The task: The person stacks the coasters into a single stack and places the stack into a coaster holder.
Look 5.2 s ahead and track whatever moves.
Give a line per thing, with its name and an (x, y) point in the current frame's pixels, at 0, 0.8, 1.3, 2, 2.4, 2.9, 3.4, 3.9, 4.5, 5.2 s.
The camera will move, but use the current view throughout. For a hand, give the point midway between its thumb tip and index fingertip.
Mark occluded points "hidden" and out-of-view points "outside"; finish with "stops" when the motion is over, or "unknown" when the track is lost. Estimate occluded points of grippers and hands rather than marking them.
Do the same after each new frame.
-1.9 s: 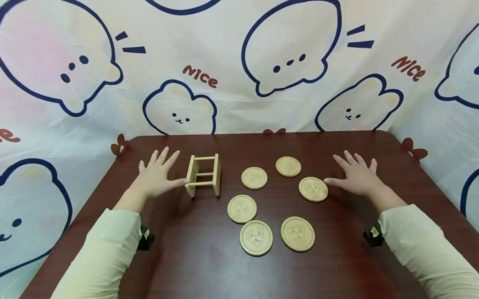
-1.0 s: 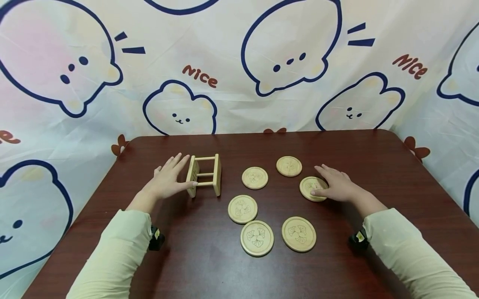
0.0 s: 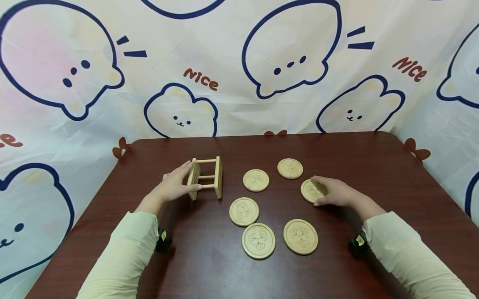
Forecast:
round wooden coaster: (314, 191) (310, 194) (304, 194) (295, 196) (290, 196) (284, 197) stops
right hand: (307, 190) (303, 193) (298, 194) (289, 197) (283, 197) (277, 197) (276, 196) (279, 193) (288, 179) (290, 171)

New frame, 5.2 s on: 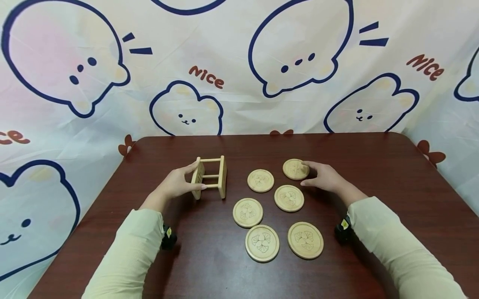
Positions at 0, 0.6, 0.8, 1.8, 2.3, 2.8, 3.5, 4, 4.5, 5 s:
round wooden coaster: (296, 169) (296, 169) (296, 169) (295, 168) (297, 168) (300, 168) (298, 177) (297, 187) (292, 193) (291, 195)

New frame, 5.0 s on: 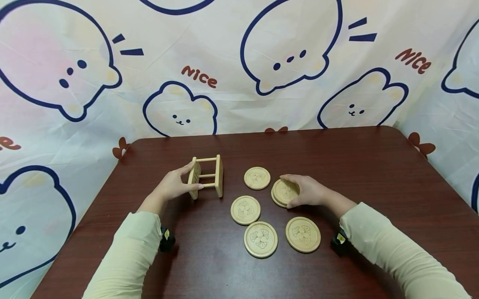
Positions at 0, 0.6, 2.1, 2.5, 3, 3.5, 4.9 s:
right hand: (278, 191) (277, 192) (282, 191) (287, 198) (290, 211) (291, 227) (296, 235)

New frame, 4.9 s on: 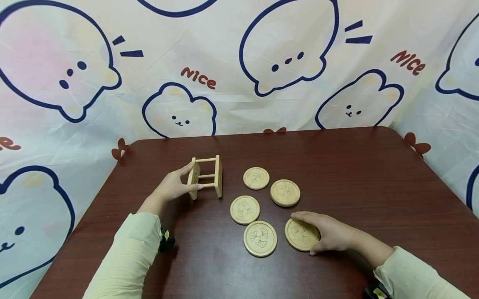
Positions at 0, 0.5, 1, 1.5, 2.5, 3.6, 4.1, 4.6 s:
round wooden coaster: (302, 233) (303, 233) (303, 231) (303, 222) (302, 199) (290, 190) (288, 190) (285, 190)
right hand: (295, 233) (296, 233) (296, 231) (296, 221) (294, 198) (283, 191) (281, 190) (279, 190)

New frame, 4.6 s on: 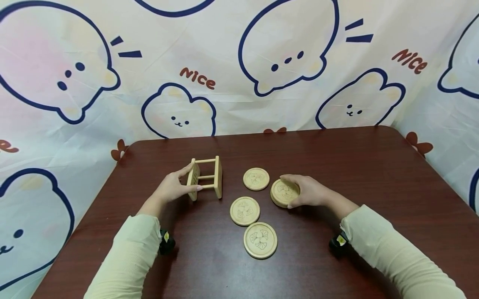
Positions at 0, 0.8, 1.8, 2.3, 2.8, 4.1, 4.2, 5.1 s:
right hand: (279, 191) (279, 190) (274, 186) (265, 182) (258, 179) unknown

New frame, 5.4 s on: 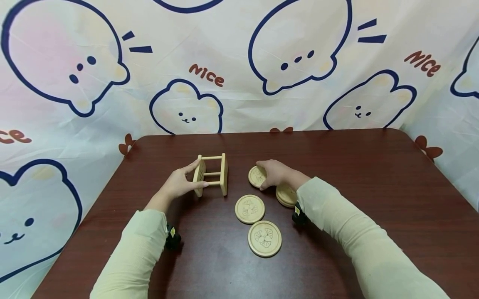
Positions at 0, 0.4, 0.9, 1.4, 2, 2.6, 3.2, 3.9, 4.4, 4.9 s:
round wooden coaster: (260, 177) (261, 174) (266, 174) (271, 174) (276, 177) (283, 180) (288, 184) (291, 188) stops

